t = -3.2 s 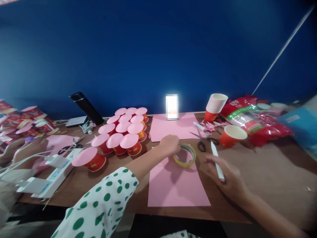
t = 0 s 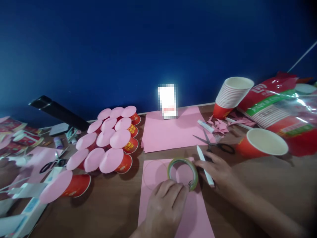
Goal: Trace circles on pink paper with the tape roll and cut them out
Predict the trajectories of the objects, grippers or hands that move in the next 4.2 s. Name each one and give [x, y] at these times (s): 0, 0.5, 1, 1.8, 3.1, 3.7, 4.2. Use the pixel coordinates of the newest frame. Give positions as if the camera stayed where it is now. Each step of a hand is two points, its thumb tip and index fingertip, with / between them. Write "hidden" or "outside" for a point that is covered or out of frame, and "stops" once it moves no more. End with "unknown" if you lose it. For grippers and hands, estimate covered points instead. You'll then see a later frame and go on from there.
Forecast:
white pen: [205, 166] [206, 166] [204, 165] [206, 165] [205, 166] [173, 144] [161, 155]
left hand: [183, 194]/[190, 187] [183, 194]/[189, 188] [182, 194]/[191, 188] outside/[205, 237] [184, 190]/[185, 195] [188, 191]/[186, 198] [185, 187]/[185, 194]
right hand: [208, 173]/[194, 162] [208, 174]/[194, 163] [206, 174]/[194, 164] [209, 173]/[196, 164] [201, 171]/[194, 164] [169, 146]/[168, 146] [159, 155]/[161, 160]

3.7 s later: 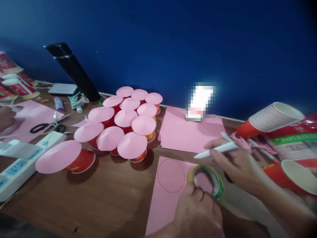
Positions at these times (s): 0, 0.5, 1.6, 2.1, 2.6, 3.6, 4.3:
white pen: [217, 150] [188, 156] [204, 151] [230, 167] [248, 197] outside outside
left hand: [213, 202]/[211, 209] [214, 198]/[212, 205] [211, 198]/[212, 199] [211, 199]/[216, 201] [214, 203]/[219, 202] [218, 205]/[213, 203] [222, 187]/[217, 182]
right hand: [211, 151]/[207, 150] [187, 155]/[186, 161] [201, 150]/[204, 156] [228, 165]/[229, 170] [246, 196]/[242, 196] outside outside

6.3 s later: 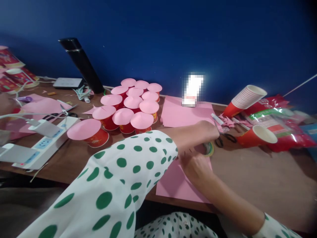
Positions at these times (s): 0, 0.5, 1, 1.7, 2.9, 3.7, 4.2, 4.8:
yellow-green tape roll: [204, 148] [205, 148] [201, 148] [200, 148] [199, 148] [183, 166] [186, 166] [183, 165]
white pen: [178, 162] [178, 160] [177, 159] [191, 170] [220, 190] [222, 184] [228, 184] [195, 176]
pink paper sheet with traced circles: [181, 169] [181, 169] [181, 169] [181, 169] [181, 169] [192, 160] [194, 157] [194, 157]
left hand: [208, 137]/[208, 139] [206, 138]/[206, 140] [206, 138]/[205, 140] [206, 136]/[204, 139] [203, 136]/[202, 138] [183, 154]/[177, 155] [177, 167]/[173, 165] [172, 195]/[174, 182]
right hand: [185, 154]/[180, 153] [185, 153]/[179, 156] [182, 156]/[180, 156] [190, 174]/[189, 166] [231, 199]/[214, 186] [235, 199]/[216, 181] [236, 193]/[221, 181] [197, 181]/[186, 177]

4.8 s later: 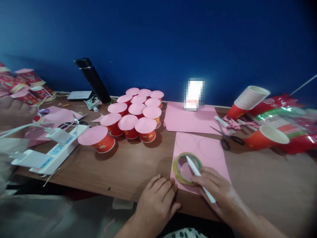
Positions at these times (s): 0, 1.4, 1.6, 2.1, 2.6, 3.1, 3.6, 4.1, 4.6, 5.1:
white pen: [201, 179] [204, 185] [204, 185] [212, 176] [202, 164] [201, 163] [197, 159] [198, 157] [199, 156] [209, 152]
left hand: [178, 200]/[179, 187] [176, 200]/[177, 187] [176, 200]/[177, 187] [175, 196]/[176, 186] [173, 191]/[174, 186] [167, 185]/[173, 186] [175, 193]/[175, 185] [177, 198]/[178, 188] [183, 187]/[190, 179] [186, 189]/[192, 184]
right hand: [203, 185]/[191, 181] [205, 190]/[193, 183] [205, 191]/[193, 184] [203, 186]/[199, 173] [189, 187]/[191, 162] [190, 184]/[191, 161] [186, 185]/[188, 157] [190, 186]/[190, 155] [189, 186]/[190, 153] unknown

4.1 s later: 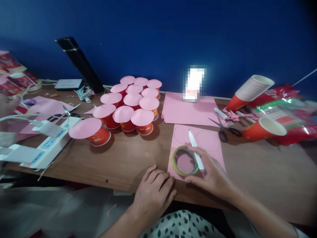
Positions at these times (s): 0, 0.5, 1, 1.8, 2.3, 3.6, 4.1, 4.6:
white pen: [196, 150] [197, 149] [208, 145] [232, 138] [166, 138] [180, 136] [204, 142] [219, 172]
left hand: [174, 188]/[176, 179] [181, 179]/[187, 171] [183, 180]/[189, 175] [186, 175]/[186, 174] [186, 176]/[185, 179] [186, 175]/[186, 178] [185, 175]/[186, 177] [188, 175]/[188, 175]

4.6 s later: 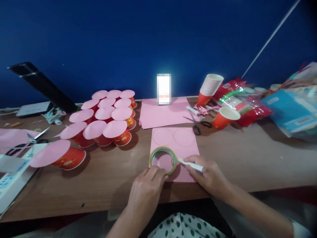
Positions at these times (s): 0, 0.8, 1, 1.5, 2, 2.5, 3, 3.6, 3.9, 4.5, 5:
yellow-green tape roll: [163, 161] [164, 164] [164, 164] [164, 164] [163, 166] [164, 169] [164, 167] [161, 164] [161, 163] [166, 167] [166, 166]
white pen: [191, 165] [185, 199] [184, 198] [205, 170] [132, 160] [131, 167] [135, 162] [146, 135] [186, 138] [166, 211] [158, 199]
left hand: [164, 176]/[166, 175] [167, 176]/[169, 176] [166, 176]/[169, 177] [162, 177]/[163, 179] [164, 178]/[168, 171] [167, 177]/[168, 173] [165, 178]/[167, 175] [163, 180]/[166, 177] [157, 178]/[162, 178] [167, 178]/[161, 179] [166, 179]/[161, 180]
right hand: [188, 166]/[184, 164] [184, 201]/[178, 195] [182, 201]/[176, 193] [201, 172]/[198, 166] [124, 163]/[136, 163] [125, 174]/[136, 171] [129, 167]/[138, 164] [141, 133]/[149, 139] [185, 138]/[181, 138] [164, 224]/[158, 206] [158, 204]/[153, 190]

